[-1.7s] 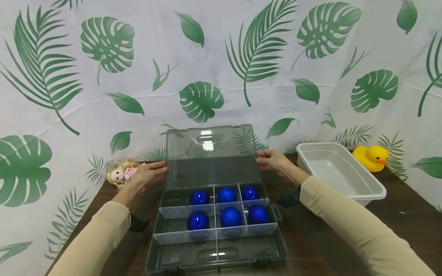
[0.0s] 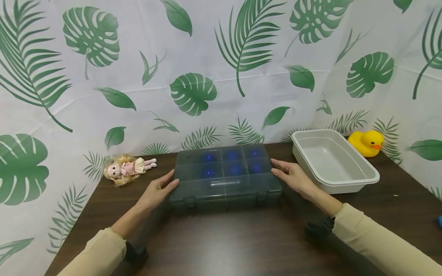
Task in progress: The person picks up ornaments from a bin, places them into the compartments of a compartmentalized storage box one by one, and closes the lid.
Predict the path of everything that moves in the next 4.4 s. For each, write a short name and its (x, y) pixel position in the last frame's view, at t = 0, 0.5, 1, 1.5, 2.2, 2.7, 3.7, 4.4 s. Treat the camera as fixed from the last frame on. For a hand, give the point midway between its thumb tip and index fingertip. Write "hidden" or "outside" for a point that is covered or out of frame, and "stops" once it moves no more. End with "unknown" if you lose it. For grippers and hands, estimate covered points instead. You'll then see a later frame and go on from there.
left hand: (179, 175) (181, 175) (213, 171) (256, 178) (259, 185) stops
right hand: (273, 164) (274, 165) (273, 166) (274, 166) (286, 182) (272, 203) (270, 205) (267, 202)

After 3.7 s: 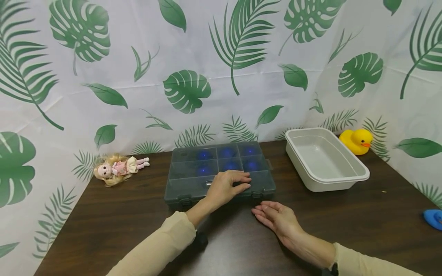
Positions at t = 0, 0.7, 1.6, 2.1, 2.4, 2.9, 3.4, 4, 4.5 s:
left hand: (253, 182) (253, 182) (247, 182) (187, 184) (184, 185) stops
right hand: (265, 203) (261, 200) (256, 196) (215, 207) (196, 209) (193, 210) (193, 211) (187, 206) (185, 203)

